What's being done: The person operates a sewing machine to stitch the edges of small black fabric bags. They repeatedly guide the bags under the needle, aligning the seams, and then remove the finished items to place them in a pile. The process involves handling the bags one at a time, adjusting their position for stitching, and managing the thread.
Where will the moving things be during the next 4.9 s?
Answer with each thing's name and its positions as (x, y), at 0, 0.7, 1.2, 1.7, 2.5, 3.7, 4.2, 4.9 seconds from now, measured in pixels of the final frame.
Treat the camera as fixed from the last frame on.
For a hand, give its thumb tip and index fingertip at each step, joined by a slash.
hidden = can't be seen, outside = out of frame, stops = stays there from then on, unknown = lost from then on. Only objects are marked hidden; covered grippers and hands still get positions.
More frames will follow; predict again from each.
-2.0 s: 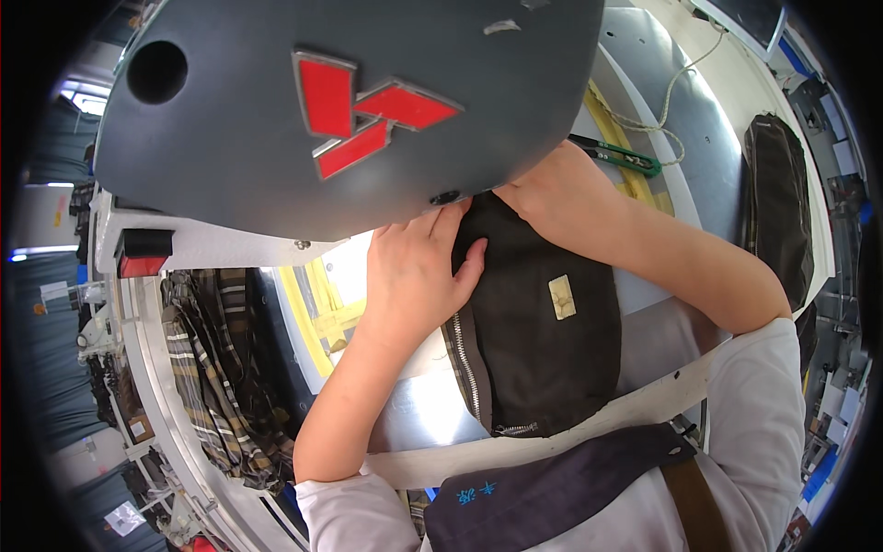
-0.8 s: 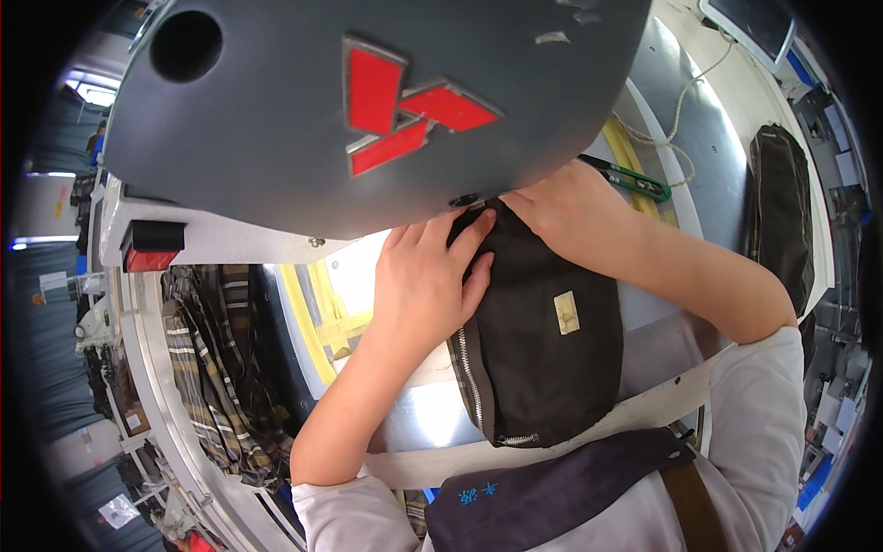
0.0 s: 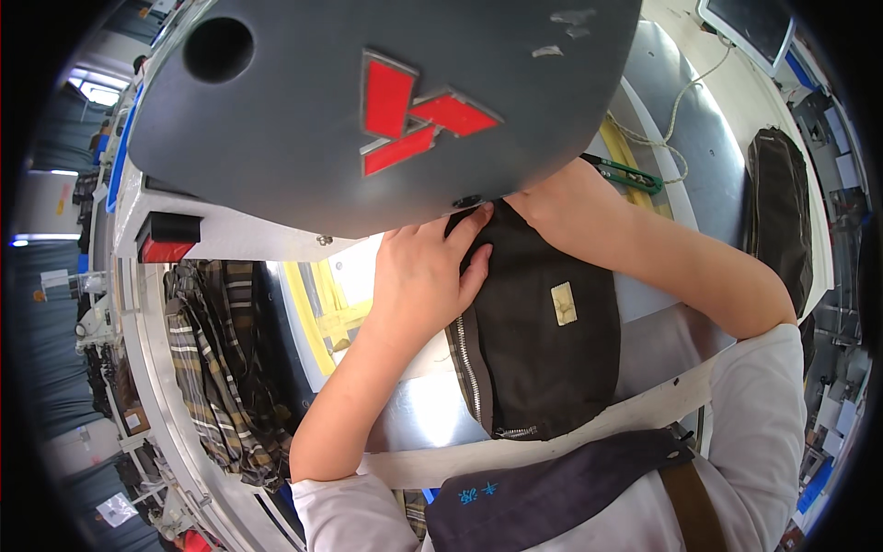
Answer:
black zippered pouch with yellow label: (538, 328) (561, 342) (548, 394) (544, 391) (557, 402) (551, 421) (523, 408) (514, 402)
green thread snips: (624, 172) (624, 172) (623, 169) (528, 242) (619, 194) stops
left hand: (479, 247)/(485, 211) (517, 269)/(521, 233) (508, 320)/(496, 299) (505, 315)/(496, 304) (527, 326)/(519, 312) (503, 347)/(498, 353) (501, 342)/(489, 321) (498, 331)/(487, 309)
right hand: (526, 205)/(512, 185) (570, 223)/(539, 211) (636, 193)/(625, 167) (542, 256)/(545, 235) (566, 316)/(560, 300) (556, 364)/(556, 375) (521, 319)/(523, 316) (526, 298)/(525, 298)

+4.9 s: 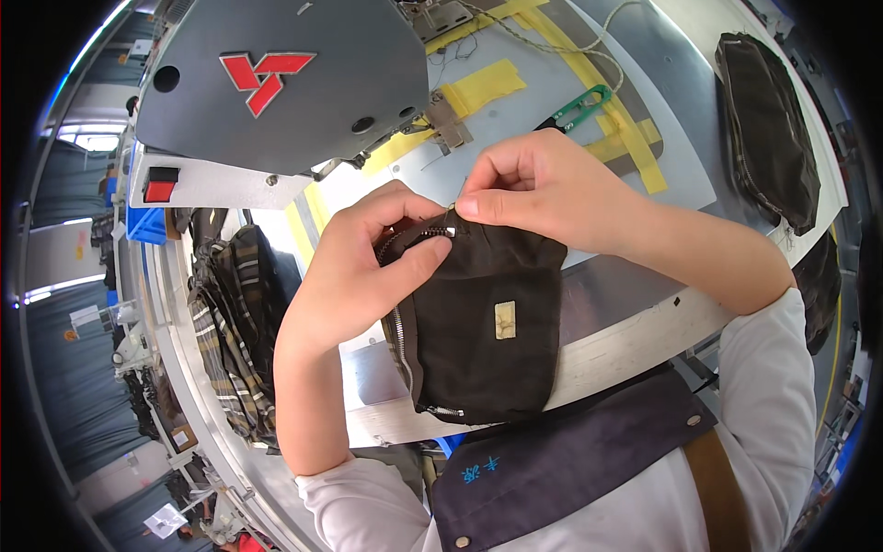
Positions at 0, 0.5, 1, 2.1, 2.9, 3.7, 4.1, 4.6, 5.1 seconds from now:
black zippered pouch with yellow label: (476, 320) (474, 325) (467, 318) (484, 334) (470, 332) (470, 322) (691, 125) (752, 126) (752, 126)
green thread snips: (574, 110) (574, 110) (574, 110) (574, 110) (574, 110) (574, 110) (574, 110) (572, 117) (626, 77)
left hand: (446, 247)/(438, 232) (451, 255)/(445, 240) (443, 256)/(436, 232) (456, 258)/(449, 246) (459, 261)/(454, 241) (451, 243)/(440, 225) (485, 231)/(452, 161) (426, 295)/(418, 255) (190, 349)/(191, 350)
right hand: (461, 209)/(472, 216) (457, 226)/(479, 232) (456, 210)/(473, 229) (454, 229)/(475, 235) (468, 227)/(482, 229) (479, 197)/(463, 204) (733, 87)/(720, 81) (591, 124)/(562, 107) (649, 84)/(631, 59)

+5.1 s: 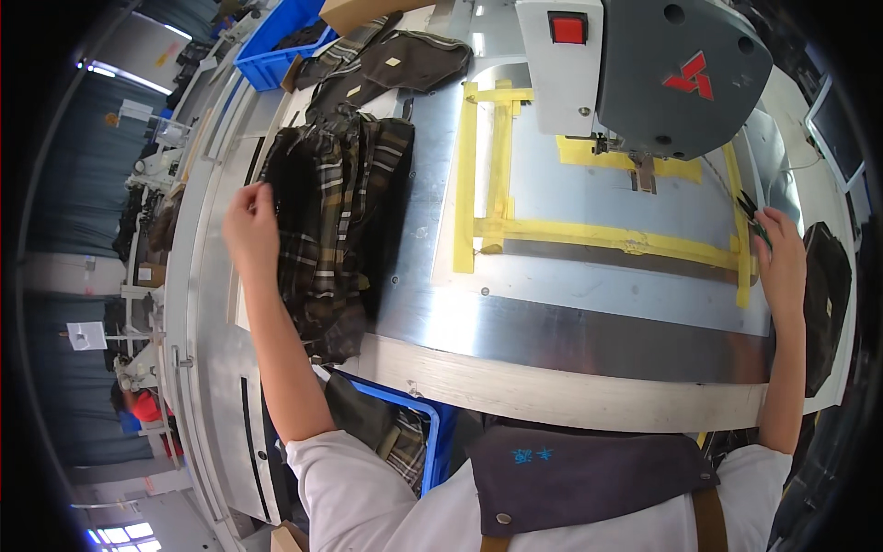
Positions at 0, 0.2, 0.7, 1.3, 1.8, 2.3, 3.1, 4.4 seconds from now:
black fabric panel with plaid lining: (297, 207) (240, 196) hidden hidden hidden hidden hidden hidden
stack of plaid-lined pouches: (404, 448) (404, 448) (404, 448) (404, 448) (406, 451) (412, 452) (409, 453) (145, 471)
left hand: (267, 185)/(262, 189) (206, 204)/(207, 207) (274, 381)/(245, 374) (369, 466)/(369, 485) (422, 473)/(389, 488) (413, 468)/(407, 471) (395, 470)/(404, 467) (111, 532)/(118, 521)
right hand: (765, 236)/(764, 213) (743, 241)/(737, 215) (643, 293)/(628, 280) (640, 279)/(628, 270) (643, 278)/(630, 271) (645, 277)/(631, 266) (636, 284)/(626, 273) (627, 295)/(617, 283)

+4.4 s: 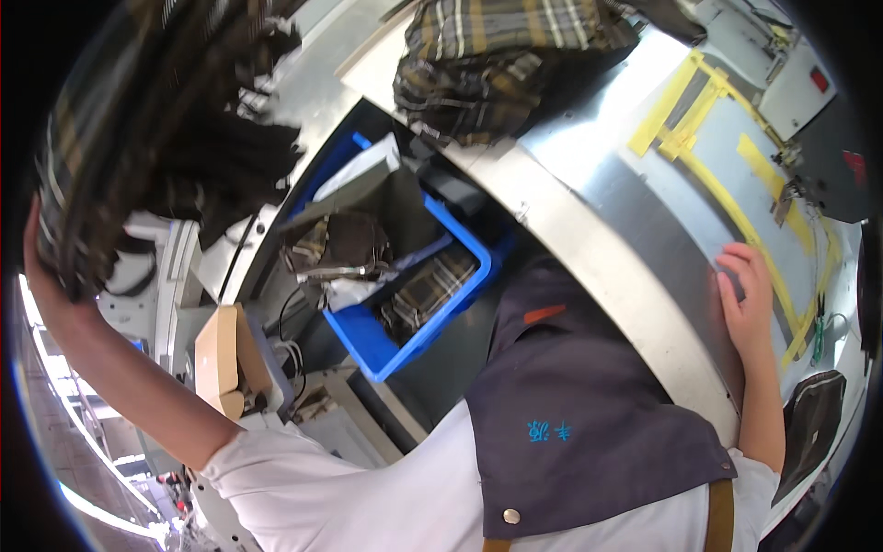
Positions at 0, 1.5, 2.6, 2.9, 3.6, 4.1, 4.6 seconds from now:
stack of plaid-lined pouches: (145, 131) outside stops
black zippered pouch with yellow label: hidden hidden (739, 227) (744, 259) (735, 317) (741, 288) (726, 270)
left hand: (44, 202)/(63, 202) outside (708, 186)/(697, 193) (750, 216)/(736, 222) (749, 241)/(753, 229) (741, 212)/(741, 198) (743, 204)/(756, 201)
right hand: (726, 278)/(725, 262) (791, 263)/(795, 246) (758, 291)/(768, 245) (792, 297)/(825, 264) (760, 259)/(756, 267) (773, 249)/(763, 245) (767, 233)/(771, 229)

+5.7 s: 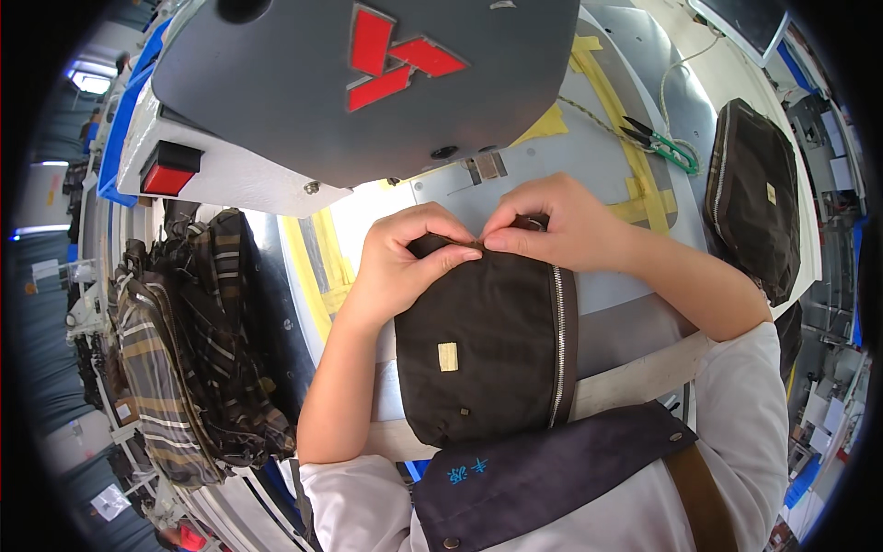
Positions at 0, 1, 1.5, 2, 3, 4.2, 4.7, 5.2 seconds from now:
black zippered pouch with yellow label: (486, 342) (495, 339) (485, 339) (500, 341) stops
right hand: (492, 247)/(491, 243) (499, 236)/(502, 232) (488, 225)/(495, 222) (503, 237)/(497, 229) (499, 236)/(504, 234) (509, 239)/(506, 232) (495, 234)/(493, 230) (499, 247)/(497, 237)

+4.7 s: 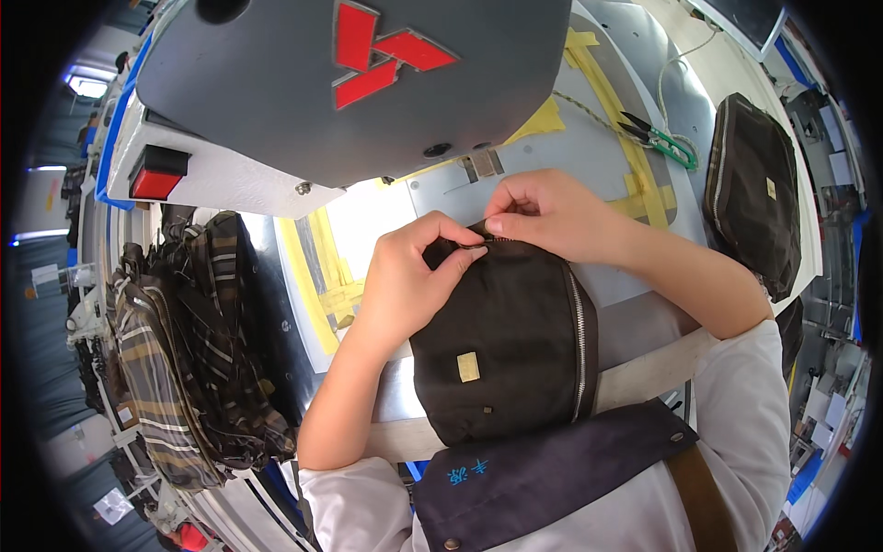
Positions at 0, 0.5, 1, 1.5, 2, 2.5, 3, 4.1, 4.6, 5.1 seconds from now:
left hand: (472, 254)/(465, 245) (467, 250)/(461, 240) (466, 245)/(466, 237) (473, 245)/(464, 237) (472, 244)/(466, 234) (459, 228)/(450, 222) (468, 240)/(459, 229) (466, 232)/(461, 227) (472, 235)/(465, 227) (465, 223)/(456, 217)

